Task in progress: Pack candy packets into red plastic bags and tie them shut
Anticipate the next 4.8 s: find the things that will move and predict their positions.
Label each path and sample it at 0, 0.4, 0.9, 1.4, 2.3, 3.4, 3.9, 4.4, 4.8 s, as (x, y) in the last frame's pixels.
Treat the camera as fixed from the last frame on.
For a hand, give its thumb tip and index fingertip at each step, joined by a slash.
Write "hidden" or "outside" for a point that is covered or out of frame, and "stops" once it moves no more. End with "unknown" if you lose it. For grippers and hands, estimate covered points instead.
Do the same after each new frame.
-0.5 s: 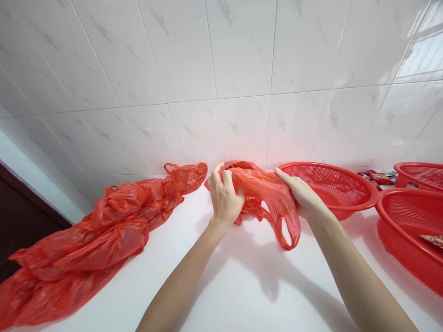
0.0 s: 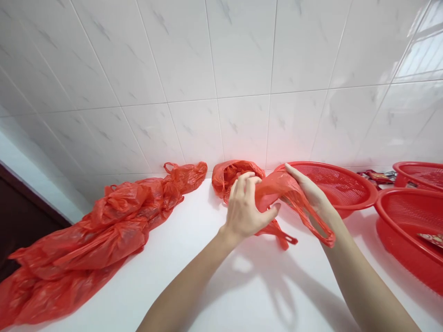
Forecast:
red plastic bag: (278, 192) (277, 189) (272, 206) (263, 212) (273, 241) (286, 257) (286, 257) (286, 257) (291, 270)
red plastic colander: (415, 232) (415, 232) (415, 232) (415, 232) (415, 232) hidden hidden outside (399, 182)
red plastic colander: (329, 188) (329, 188) (329, 188) (329, 188) (329, 188) (329, 188) (351, 196) outside outside
left hand: (272, 200)/(262, 184) (246, 200)/(255, 183) (242, 208)/(256, 206) (228, 199)/(249, 188) (230, 260)/(231, 270) (293, 197)/(285, 189) (314, 182)/(310, 184) (379, 218)/(369, 211) (286, 253)/(292, 251)
right hand: (281, 164)/(285, 178) (292, 162)/(295, 170) (314, 163)/(321, 157) (273, 242)/(267, 240) (292, 238)/(297, 232) unknown

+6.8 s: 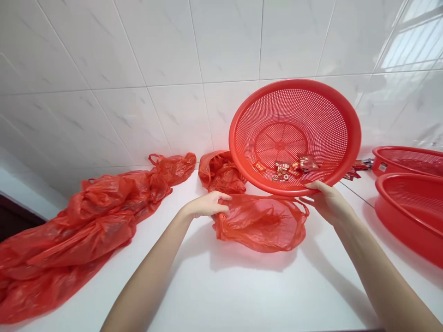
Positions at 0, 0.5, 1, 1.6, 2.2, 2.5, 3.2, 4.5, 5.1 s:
red plastic bag: (262, 223) (261, 220) (257, 221) (257, 214) (256, 219) (255, 221) (264, 211) (262, 205) (265, 209)
red plastic colander: (294, 138) (274, 152) (274, 154) (285, 140) (273, 157) (271, 157) (290, 142) (336, 108) (306, 171)
left hand: (228, 214)/(236, 201) (231, 205)/(236, 198) (230, 203)/(237, 191) (233, 203)/(237, 186) (232, 204)/(239, 190) (230, 204)/(235, 192) (236, 205)/(233, 184) (229, 211)/(229, 173) (228, 217)/(237, 178)
right hand: (306, 184)/(307, 185) (290, 193)/(289, 190) (291, 196)/(290, 195) (297, 191)/(293, 188) (289, 197)/(288, 197) (287, 198)/(287, 197) (301, 190)/(303, 189) (314, 185)/(321, 187) (300, 190)/(302, 197)

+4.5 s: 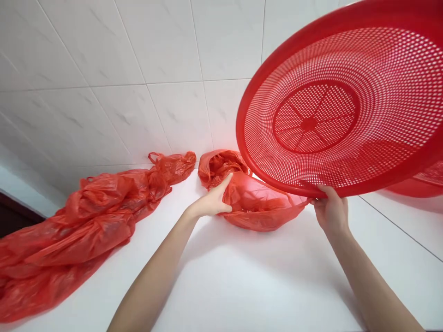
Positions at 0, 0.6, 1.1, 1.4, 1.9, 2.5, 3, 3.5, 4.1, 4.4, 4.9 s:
red plastic bag: (263, 205) (266, 208) (265, 207) (265, 208) (262, 205) (254, 217) (254, 227) stops
red plastic colander: (339, 106) (308, 170) (330, 176) (326, 179) stops
red candy packet: hidden hidden hidden hidden hidden hidden (265, 215) (272, 208) (263, 213) (264, 212) (269, 209)
left hand: (229, 211)/(229, 172) (228, 217)/(237, 177) (226, 223)/(240, 181) (225, 223)/(240, 180) (228, 233)/(247, 196) (237, 221)/(241, 217) (243, 214)/(251, 218) (251, 199)/(253, 194) (265, 214)/(263, 203) (267, 211)/(262, 206) (270, 212)/(270, 208)
right hand: (316, 185)/(322, 187) (301, 190)/(303, 197) (332, 187)/(337, 200) (302, 190)/(311, 182) (296, 194)/(299, 187) (271, 240)/(259, 211) (267, 206)/(265, 216) (274, 200)/(272, 208) (264, 213)/(266, 222) (267, 212)/(268, 220) (275, 205)/(270, 208)

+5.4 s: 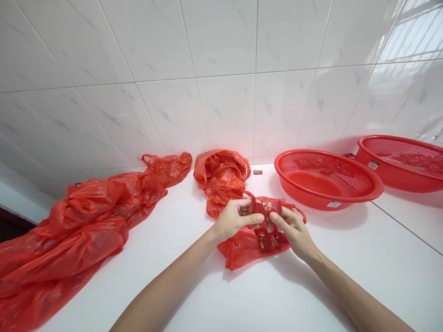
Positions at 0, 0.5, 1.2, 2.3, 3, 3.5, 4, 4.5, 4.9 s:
red plastic bag: (251, 243) (251, 243) (251, 243) (251, 243) (256, 232) (247, 217) (231, 222) stops
red candy packet: (267, 212) (266, 212) (267, 211) (266, 212) (268, 238) hidden hidden hidden hidden
left hand: (268, 218)/(267, 214) (262, 205)/(262, 220) (261, 202)/(253, 220) (264, 216)/(266, 217) (227, 251)/(217, 247) (189, 191)/(195, 181) (184, 165)/(179, 158) (216, 187)/(226, 177) (210, 182)/(218, 171)
right hand: (270, 211)/(264, 221) (271, 212)/(265, 220) (272, 211)/(267, 222) (272, 210)/(266, 222) (286, 214)/(282, 202) (313, 178)/(316, 187) (277, 162)/(281, 165) (254, 173)/(252, 180) (255, 179)/(255, 178)

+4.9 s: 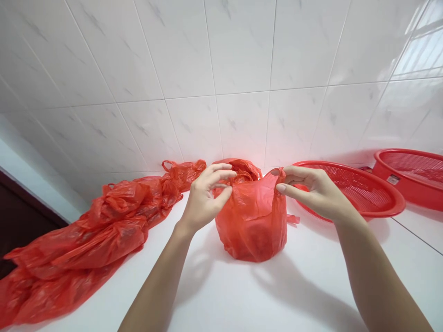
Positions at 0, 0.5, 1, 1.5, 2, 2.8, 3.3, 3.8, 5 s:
red plastic bag: (253, 221) (251, 221) (246, 230) (245, 227) (246, 225) (244, 230) (246, 232) (245, 231) (243, 222)
left hand: (231, 188)/(239, 178) (228, 192)/(237, 177) (241, 190)/(243, 179) (245, 196)/(246, 175) (236, 188)/(238, 174) (250, 203)/(256, 179) (256, 199)/(260, 188) (258, 197)/(259, 196) (237, 182)/(237, 177)
right hand: (274, 186)/(272, 186) (269, 195)/(267, 181) (244, 205)/(240, 190) (248, 197)/(247, 185) (252, 194)/(253, 186) (268, 199)/(253, 171) (264, 201)/(253, 173) (261, 188)/(258, 190) (248, 189)/(243, 197)

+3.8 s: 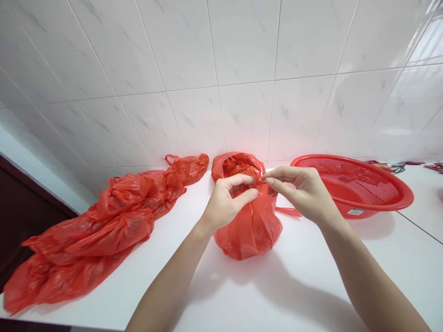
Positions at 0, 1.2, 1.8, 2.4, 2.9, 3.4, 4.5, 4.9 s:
red plastic bag: (248, 221) (246, 213) (252, 201) (259, 203) (251, 213) (249, 214) (252, 196) (252, 217)
left hand: (261, 189)/(261, 188) (239, 174)/(239, 169) (204, 163)/(204, 151) (234, 182)/(235, 178) (223, 166)/(223, 181) (226, 177)/(224, 180) (207, 154)/(204, 166) (216, 155)/(211, 172)
right hand: (263, 179)/(261, 182) (251, 182)/(246, 190) (284, 152)/(289, 166) (287, 161)/(291, 167) (279, 162)/(284, 169) (274, 162)/(279, 172) (290, 159)/(283, 170) (269, 160)/(274, 173)

